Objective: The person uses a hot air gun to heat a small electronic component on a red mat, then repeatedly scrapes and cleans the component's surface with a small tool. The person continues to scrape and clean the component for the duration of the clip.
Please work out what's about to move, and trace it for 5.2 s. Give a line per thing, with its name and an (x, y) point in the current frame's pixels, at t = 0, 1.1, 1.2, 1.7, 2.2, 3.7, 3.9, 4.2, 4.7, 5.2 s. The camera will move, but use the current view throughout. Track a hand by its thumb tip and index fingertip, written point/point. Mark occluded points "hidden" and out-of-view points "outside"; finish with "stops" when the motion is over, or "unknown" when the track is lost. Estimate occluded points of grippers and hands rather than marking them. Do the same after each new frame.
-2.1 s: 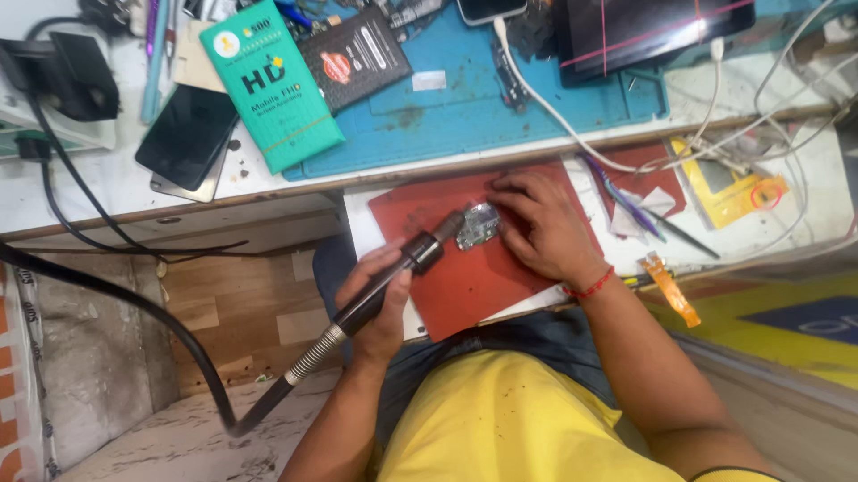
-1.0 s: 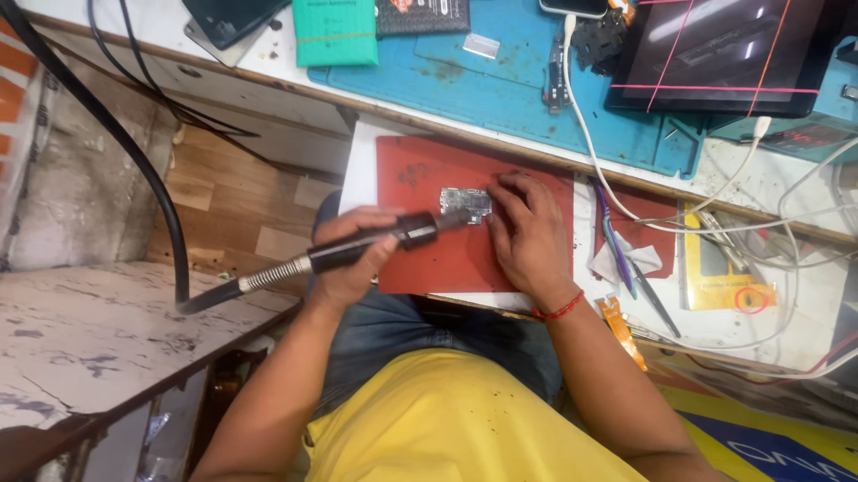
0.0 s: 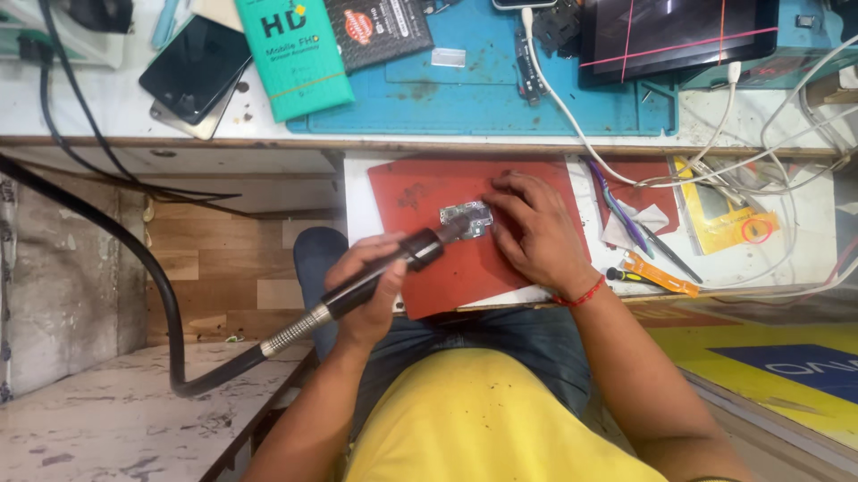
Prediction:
black hot air gun: (383, 272) (391, 266) (403, 273) (407, 278) (391, 264) (400, 276) (405, 279) (414, 304) (127, 61) (114, 56)
left hand: (402, 260)/(396, 247) (398, 247)/(393, 236) (415, 266)/(407, 251) (422, 266)/(415, 248) (401, 250)/(395, 237) (412, 265)/(406, 249) (416, 268)/(410, 251) (437, 301)/(424, 262) (82, 153)/(106, 118) (98, 72)/(126, 49)
right hand: (498, 225)/(489, 194) (504, 215)/(499, 185) (503, 217)/(498, 190) (504, 220)/(499, 189) (504, 218)/(498, 190) (502, 219)/(496, 191) (501, 219)/(494, 191) (449, 291)/(433, 253) (513, 269)/(532, 231) (629, 266)/(641, 245)

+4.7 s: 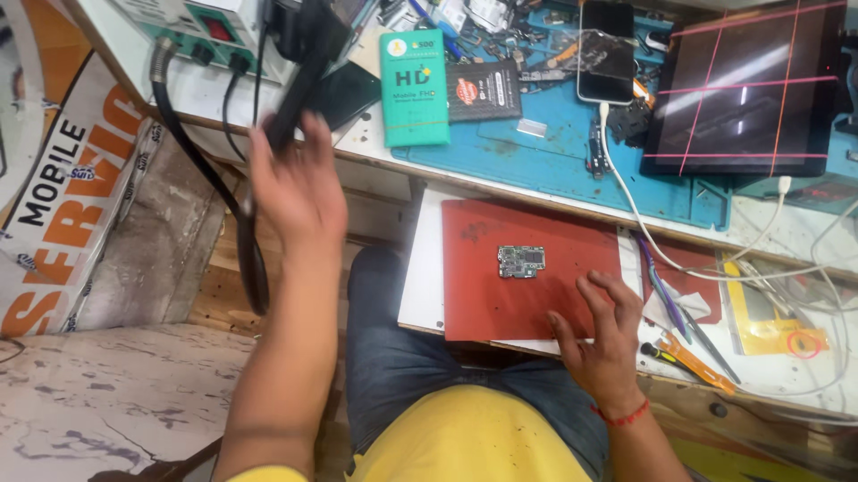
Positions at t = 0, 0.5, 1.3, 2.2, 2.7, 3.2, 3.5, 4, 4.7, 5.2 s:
black hot air gun: (303, 83) (311, 77) (336, 59) stops
purple toothbrush: (662, 288) (662, 288) (668, 287) (585, 265) (562, 282) (538, 287) (556, 269) (551, 252) (559, 256) (536, 280)
left hand: (253, 138)/(275, 118) (263, 88)/(287, 76) (600, 468)/(589, 444) (521, 284)/(520, 244) (523, 288)/(507, 253) (519, 290)/(500, 257) (518, 292)/(498, 262) (518, 295)/(497, 260) (515, 292)/(500, 258) (514, 293)/(504, 251)
right hand: (554, 318)/(580, 285) (666, 346)/(681, 329) (663, 315)/(684, 289) (580, 325)/(565, 272) (571, 329)/(547, 281) (568, 324)/(546, 282) (579, 324)/(554, 277) (575, 329)/(551, 283) (573, 326)/(546, 284) (563, 327)/(536, 283)

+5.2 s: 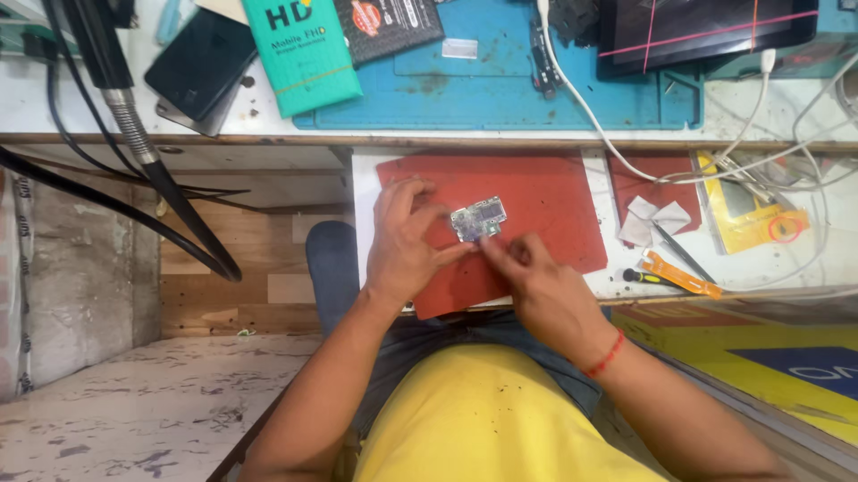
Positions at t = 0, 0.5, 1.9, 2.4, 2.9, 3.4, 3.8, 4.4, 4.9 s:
purple toothbrush: (484, 241) (482, 235) (481, 239) (487, 239) (507, 229) (506, 212) (504, 216) (487, 245) (507, 220)
right hand: (529, 271)/(491, 232) (537, 269)/(499, 228) (531, 268)/(498, 228) (537, 275)/(506, 235) (540, 266)/(515, 226) (538, 268)/(509, 231) (532, 263)/(506, 227) (539, 274)/(505, 233) (541, 264)/(509, 219)

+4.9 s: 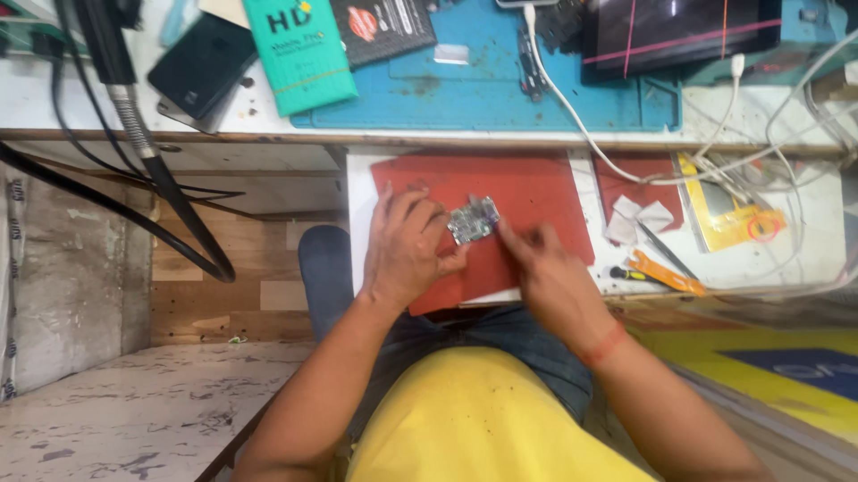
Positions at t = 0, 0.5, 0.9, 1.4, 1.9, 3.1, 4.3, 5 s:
purple toothbrush: (495, 220) (500, 236) (493, 211) (469, 244) (474, 240) (499, 205) (492, 232) (471, 241)
right hand: (529, 262)/(497, 218) (530, 260)/(501, 214) (532, 266)/(497, 225) (519, 270)/(486, 232) (526, 266)/(488, 227) (526, 256)/(498, 219) (530, 269)/(491, 233) (519, 268)/(487, 229)

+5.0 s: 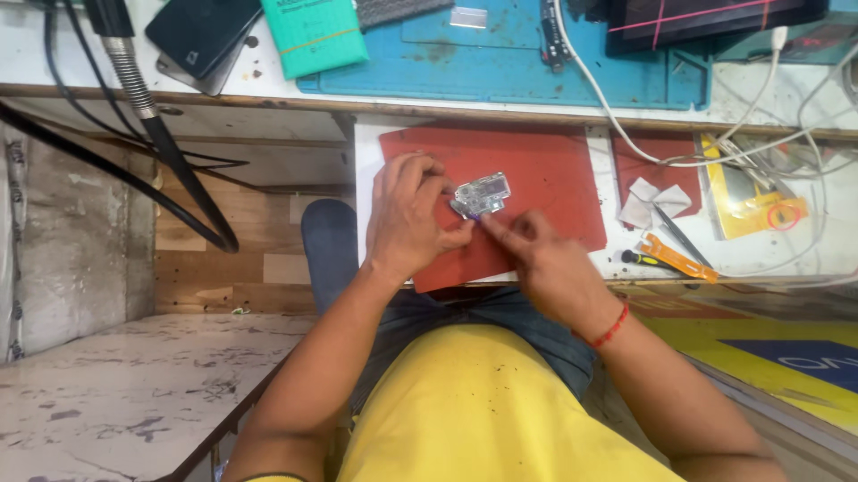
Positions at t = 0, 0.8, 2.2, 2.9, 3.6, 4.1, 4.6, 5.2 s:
purple toothbrush: (477, 217) (511, 184) (497, 179) (512, 212) (493, 185) (503, 196) (506, 188) (479, 220)
right hand: (526, 246)/(495, 205) (534, 240)/(506, 195) (535, 243)/(509, 198) (542, 241)/(515, 193) (535, 248)/(509, 207) (538, 247)/(507, 202) (534, 243)/(505, 198) (530, 251)/(496, 207)

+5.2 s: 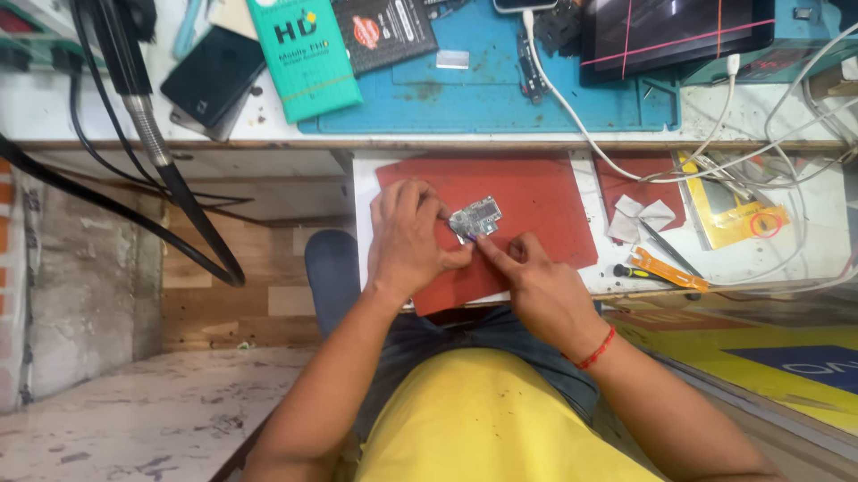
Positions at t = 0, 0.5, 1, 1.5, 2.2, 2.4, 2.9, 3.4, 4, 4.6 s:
purple toothbrush: (475, 238) (477, 235) (482, 226) (499, 217) (495, 220) (478, 231) (485, 227) (485, 231) (495, 221) (486, 219)
right hand: (526, 266)/(490, 225) (525, 258)/(491, 221) (526, 257)/(493, 219) (530, 251)/(500, 209) (530, 256)/(497, 215) (527, 259)/(491, 221) (523, 259)/(493, 218) (511, 257)/(486, 221) (517, 269)/(488, 228) (520, 253)/(493, 216)

